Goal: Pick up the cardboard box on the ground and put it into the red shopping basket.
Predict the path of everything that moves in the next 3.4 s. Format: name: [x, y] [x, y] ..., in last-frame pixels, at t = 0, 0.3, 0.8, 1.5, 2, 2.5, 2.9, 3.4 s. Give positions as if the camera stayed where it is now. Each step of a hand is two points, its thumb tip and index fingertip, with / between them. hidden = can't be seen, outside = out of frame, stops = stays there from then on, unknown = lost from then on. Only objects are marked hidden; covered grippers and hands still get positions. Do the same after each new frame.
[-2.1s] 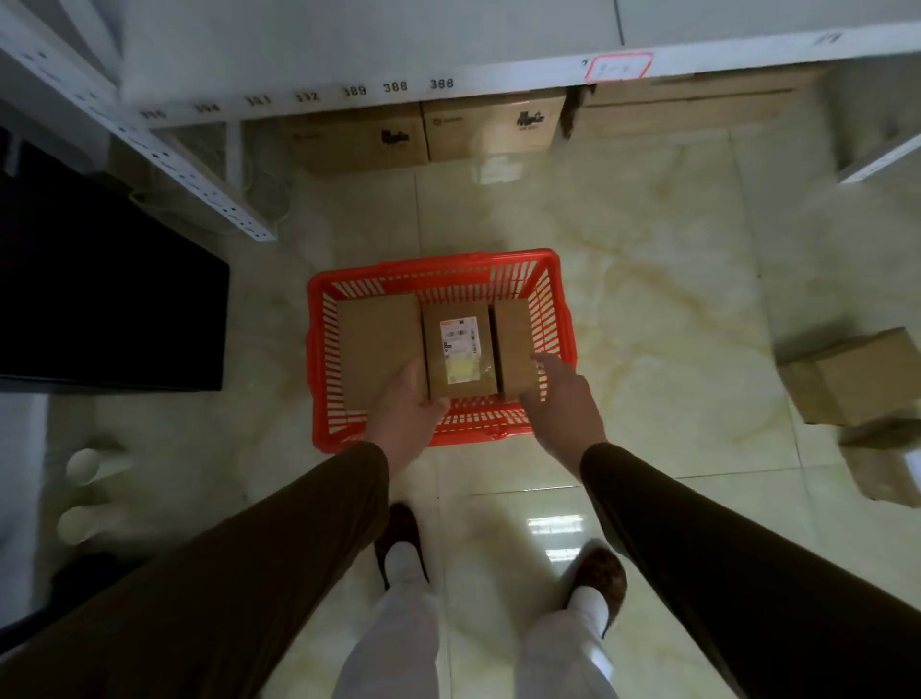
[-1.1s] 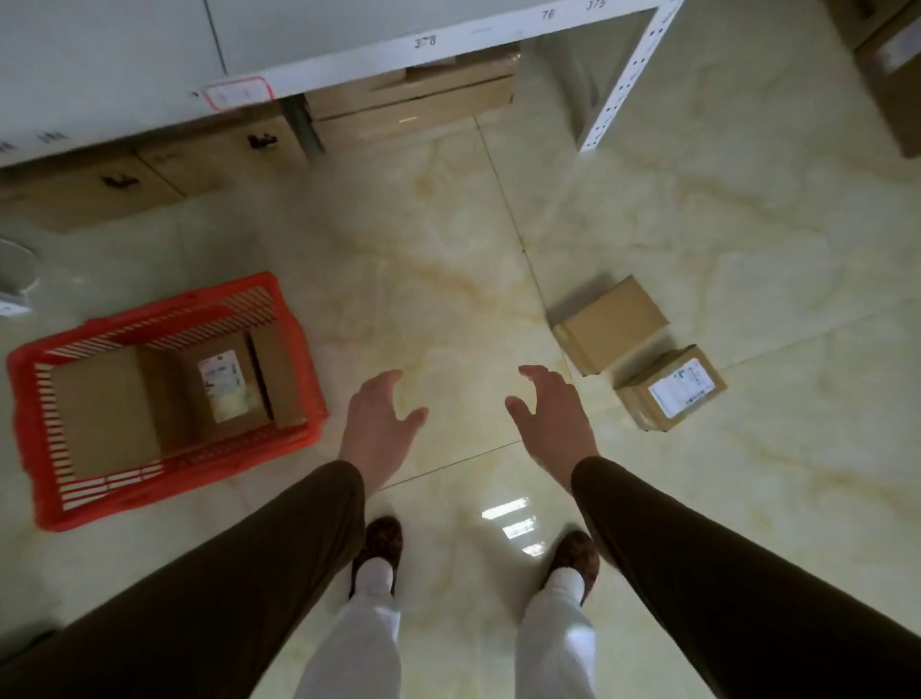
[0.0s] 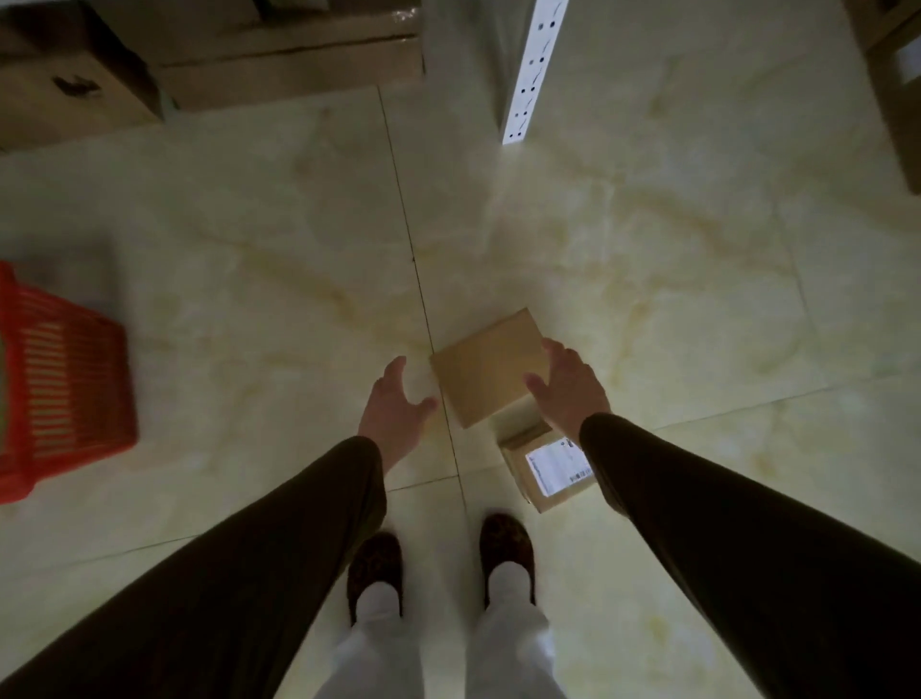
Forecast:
plain brown cardboard box: [492, 366] [493, 367] [469, 351] [192, 381] outside outside outside outside
left hand: [437, 397]/[401, 357] [456, 386]/[417, 348] [437, 371]/[405, 340] [81, 451]/[33, 405] outside outside outside outside
right hand: [527, 371]/[546, 340] [535, 371]/[552, 333] [520, 345]/[526, 318] [231, 356]/[257, 318] outside/[12, 370] outside outside outside

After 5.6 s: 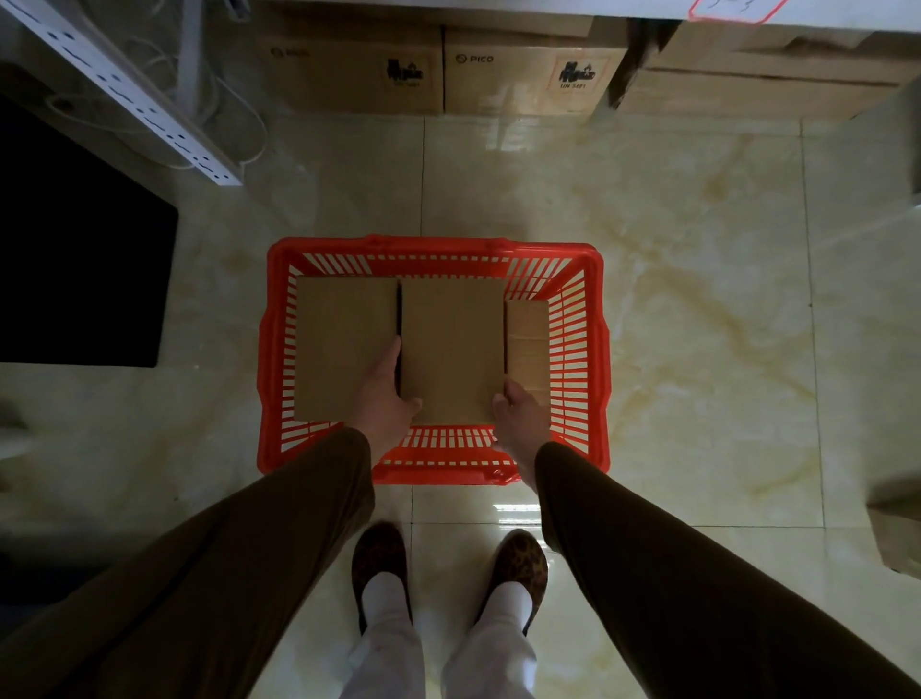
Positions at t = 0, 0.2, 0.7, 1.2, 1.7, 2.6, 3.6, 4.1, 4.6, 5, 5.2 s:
small cardboard box with white shipping label: [899, 533] [899, 533] [899, 533] [899, 533] [899, 533] [899, 533] [907, 522] [906, 511] outside [861, 479] [789, 466]
left hand: [422, 398]/[394, 336] [420, 400]/[394, 328] [421, 405]/[396, 336] [535, 423]/[516, 333] [896, 558]/[843, 459] outside outside outside outside outside [877, 561]/[834, 509]
right hand: [497, 394]/[500, 376] [497, 402]/[500, 384] [504, 400]/[514, 379] [653, 420]/[664, 396] outside outside outside outside outside outside outside

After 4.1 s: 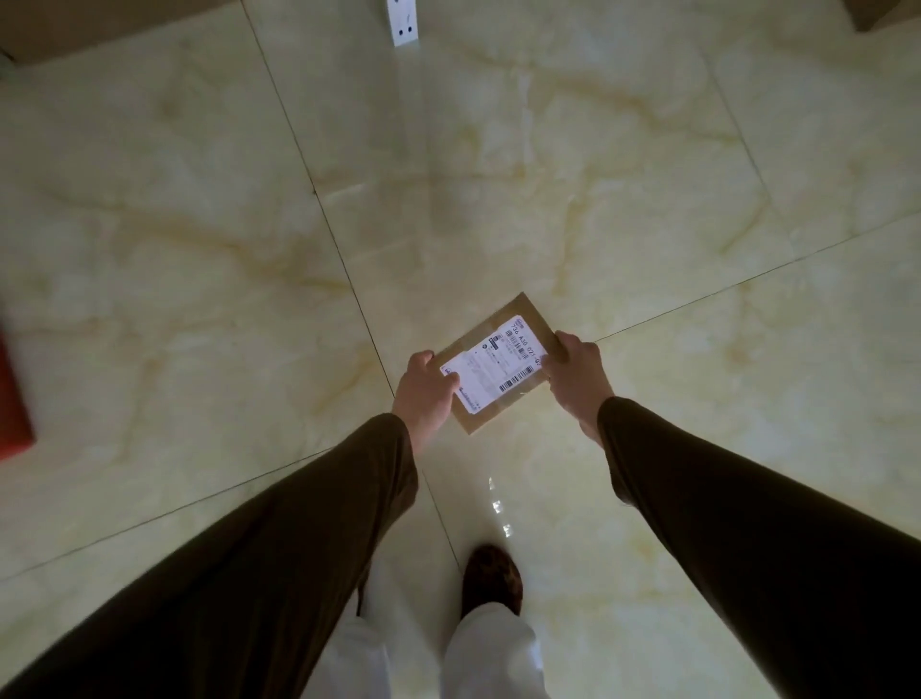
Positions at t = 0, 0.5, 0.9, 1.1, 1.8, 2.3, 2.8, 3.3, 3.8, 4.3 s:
small cardboard box with white shipping label: [495, 363] [331, 336] [91, 379] [1, 400] outside outside outside outside outside outside
left hand: [452, 378]/[432, 358] [177, 396]/[150, 360] outside outside outside outside outside outside outside outside
right hand: [551, 361]/[541, 352] [355, 315]/[352, 296] outside outside outside outside outside outside outside outside

